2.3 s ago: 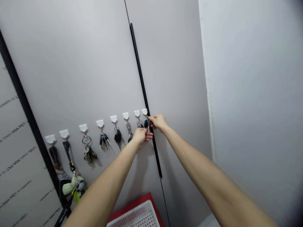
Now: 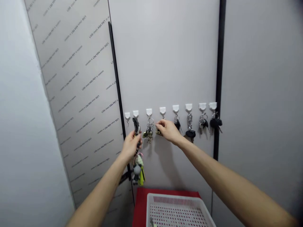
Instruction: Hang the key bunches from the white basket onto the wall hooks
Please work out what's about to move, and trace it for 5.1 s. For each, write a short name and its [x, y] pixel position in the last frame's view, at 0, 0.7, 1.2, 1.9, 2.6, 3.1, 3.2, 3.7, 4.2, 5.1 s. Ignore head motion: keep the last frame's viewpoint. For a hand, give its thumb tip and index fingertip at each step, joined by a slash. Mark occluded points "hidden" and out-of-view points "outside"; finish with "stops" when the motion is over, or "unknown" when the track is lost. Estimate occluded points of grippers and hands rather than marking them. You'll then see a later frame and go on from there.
lanyard key bunch with green charms: [138, 159] [153, 179] [161, 202] [171, 219] stops
brass key bunch with rings and round charm: [150, 131] [152, 126] [162, 154] outside stops
bunch of black-headed and silver keys: [164, 125] [164, 125] [164, 125] [164, 125] [165, 109] [161, 105] [165, 107] hidden hidden hidden
small black key bunch on a ring: [177, 124] [177, 124] [177, 124] [177, 124] [174, 110] [168, 135] [173, 154] hidden hidden hidden
black keys with metal clip: [190, 131] [190, 131] [190, 131] [190, 131] [190, 131] [190, 131] [190, 131] [190, 131] [198, 128] hidden
black keys with ring and clasp: [203, 124] [203, 124] [203, 124] [203, 124] [203, 124] [203, 124] [203, 124] [203, 124] [205, 119] [184, 197]
left hand: [140, 133]/[141, 131] [156, 157]/[156, 156] [163, 185]/[163, 185] [162, 135]/[158, 130] [162, 109]/[162, 110] [162, 98]/[162, 98] [166, 99]/[166, 99] [186, 193]/[190, 193] [200, 130]/[198, 130] [189, 201]/[179, 194]
right hand: [156, 122]/[155, 125] [151, 111]/[150, 113] [160, 135]/[161, 138] [182, 126]/[182, 120] [179, 104]/[178, 108] [175, 131]/[175, 135] [178, 149]/[178, 153] [202, 158]/[196, 153] [212, 118]/[208, 117] [191, 194]/[188, 192]

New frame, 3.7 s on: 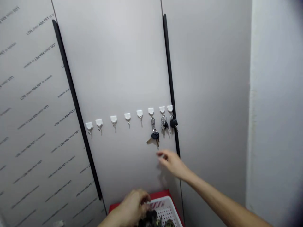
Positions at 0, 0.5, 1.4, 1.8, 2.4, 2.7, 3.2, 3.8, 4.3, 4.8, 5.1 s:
black keys with metal clip: [155, 134] [160, 130] hidden hidden hidden hidden hidden hidden hidden hidden hidden
black keys with ring and clasp: [164, 124] [164, 120] [153, 204] hidden hidden hidden hidden hidden hidden hidden hidden
bunch of large black-headed keys: [174, 123] [174, 123] [174, 123] [171, 122] [174, 97] [156, 172] hidden hidden hidden hidden hidden
left hand: [147, 199]/[152, 198] [159, 132]/[159, 132] [152, 206]/[145, 201] unknown
right hand: [161, 159]/[158, 155] [166, 120]/[165, 120] [153, 198]/[152, 196] [174, 129]/[177, 121] [176, 92]/[174, 96] [153, 161]/[157, 170] [146, 199]/[152, 211] [135, 152]/[137, 175] [135, 154]/[138, 177] [137, 193]/[141, 208] outside/[141, 225]

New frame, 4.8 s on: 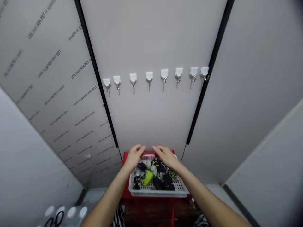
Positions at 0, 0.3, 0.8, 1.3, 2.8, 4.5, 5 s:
lanyard key bunch with green charms: [149, 173] [150, 169] [147, 168] [148, 165] [127, 148] hidden hidden
left hand: [145, 146]/[146, 153] [150, 173]/[149, 164] [144, 166]/[144, 163] [145, 169]/[145, 165] [124, 124]/[127, 124] [157, 172]/[157, 167] unknown
right hand: [153, 147]/[155, 157] [154, 170]/[153, 167] [157, 169]/[153, 162] [149, 164]/[147, 166] [119, 118]/[121, 111] [162, 174]/[158, 169] unknown

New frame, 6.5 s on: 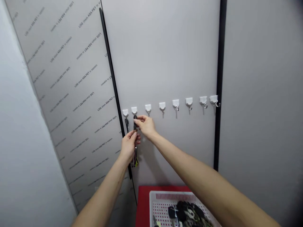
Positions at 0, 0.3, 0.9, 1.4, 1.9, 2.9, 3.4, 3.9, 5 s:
black keys with ring and clasp: [173, 214] [173, 214] [173, 214] [180, 214] [177, 215] [166, 185] [161, 168] [153, 137] [149, 124]
left hand: [139, 133]/[139, 132] [139, 130]/[140, 132] [162, 193]/[163, 182] [175, 218]/[177, 213] [175, 215]/[175, 217] [164, 188]/[163, 185] [153, 169]/[155, 170] [143, 135]/[144, 135] [167, 198]/[167, 192]
right hand: [134, 120]/[135, 120] [134, 119]/[135, 120] [172, 186]/[170, 187] [187, 219]/[182, 212] [186, 222]/[185, 219] [171, 184]/[172, 185] [160, 157]/[163, 165] [152, 130]/[152, 133] unknown

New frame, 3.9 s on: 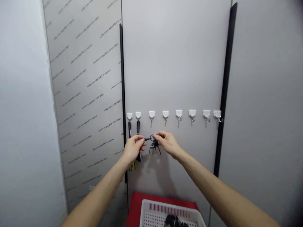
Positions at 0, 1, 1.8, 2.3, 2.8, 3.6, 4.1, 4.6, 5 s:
black keys with ring and clasp: [153, 143] [151, 130] stops
bunch of large black-headed keys: hidden [173, 219] outside [174, 211] [169, 208] [161, 206] [164, 210] [165, 205] [168, 209]
left hand: [144, 140]/[145, 140] [160, 207]/[161, 201] outside [174, 216]/[173, 215] [168, 199]/[166, 201] [164, 200]/[163, 203] [171, 213]/[167, 212] [170, 204]/[168, 203] [170, 218]/[168, 196]

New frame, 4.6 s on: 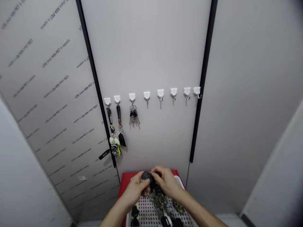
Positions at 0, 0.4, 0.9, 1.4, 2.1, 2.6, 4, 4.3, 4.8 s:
brass key bunch with rings and round charm: [162, 201] [162, 201] [162, 201] [162, 201] [162, 201] [160, 199] [162, 189] [164, 180] [156, 179]
bunch of large black-headed keys: [149, 179] [151, 182] [147, 126] [149, 108] [148, 113] stops
left hand: [151, 179]/[151, 178] [152, 190]/[151, 172] [145, 128]/[146, 129] [146, 114]/[149, 116] [154, 191]/[156, 184] [153, 201]/[153, 189] [161, 193]/[164, 179] [163, 186]/[165, 184] [155, 169]/[156, 167]
right hand: [152, 173]/[151, 178] [149, 170]/[149, 175] [150, 118]/[149, 121] [150, 101]/[149, 103] [163, 197]/[159, 188] [162, 198]/[160, 190] [160, 179]/[160, 178] [161, 162]/[163, 161] [164, 164]/[161, 161]

